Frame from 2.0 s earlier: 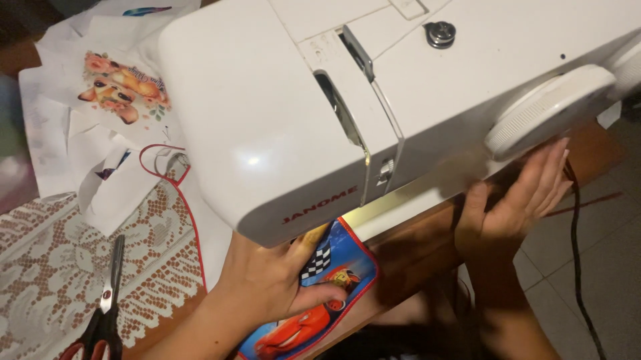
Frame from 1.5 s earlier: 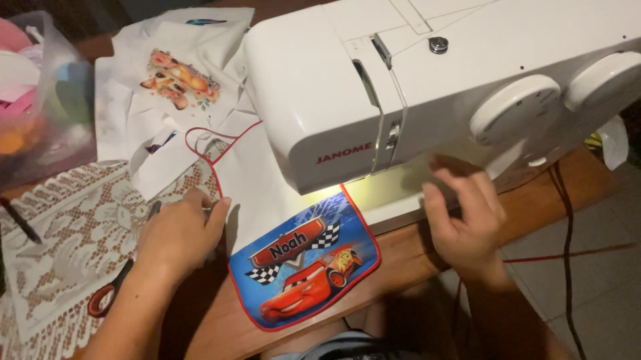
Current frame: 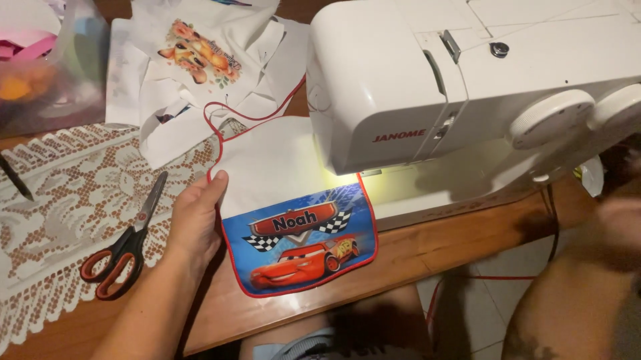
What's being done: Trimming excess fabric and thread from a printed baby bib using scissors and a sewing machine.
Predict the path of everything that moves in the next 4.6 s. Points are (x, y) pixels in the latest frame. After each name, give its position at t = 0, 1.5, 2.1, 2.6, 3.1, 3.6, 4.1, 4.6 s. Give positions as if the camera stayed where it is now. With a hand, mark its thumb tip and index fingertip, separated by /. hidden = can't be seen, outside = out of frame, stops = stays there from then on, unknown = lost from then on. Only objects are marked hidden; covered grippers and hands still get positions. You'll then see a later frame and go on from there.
Cars-print baby bib with red trim: (290, 202) (244, 228) (244, 228) (244, 228) (243, 239) (243, 246) (249, 256) (254, 256)
scissors with black and red handles: (131, 240) (143, 221) (183, 258) (267, 284) (343, 283) (396, 264) (388, 248) (365, 226)
left hand: (226, 174)/(236, 173) (157, 233)/(134, 210) (162, 247)/(169, 219) (244, 288)/(265, 257) (294, 217)/(293, 178) (294, 222)/(290, 217) (309, 209)/(304, 216) (313, 207)/(307, 211)
right hand: outside/(589, 177) (385, 248)/(386, 273) (277, 321)/(266, 309) (334, 283)/(318, 287) (334, 331)/(327, 311) (396, 307)/(406, 296) (406, 286)/(437, 278) (399, 253)/(415, 248)

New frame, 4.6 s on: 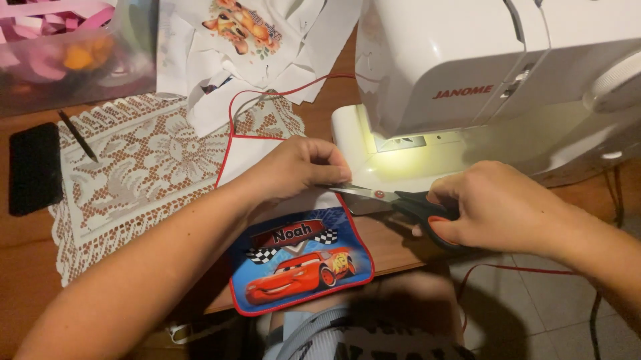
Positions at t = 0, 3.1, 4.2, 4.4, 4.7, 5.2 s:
Cars-print baby bib with red trim: (290, 222) outside stops
scissors with black and red handles: (401, 201) (368, 242) (107, 128) (108, 126) (108, 127) (95, 142)
white fabric bunch with giraffe print: (245, 40) (245, 40) (238, 28) (237, 30) (265, 34) (287, 34)
left hand: (350, 176)/(344, 179) outside (121, 135)/(114, 119) (122, 137)/(114, 121) (123, 136)/(116, 121) (206, 108)/(202, 93)
right hand: (438, 227)/(456, 223) (381, 270)/(375, 238) (218, 78)/(212, 52) (221, 60)/(219, 56) (262, 42)/(256, 39) (278, 34)/(285, 34)

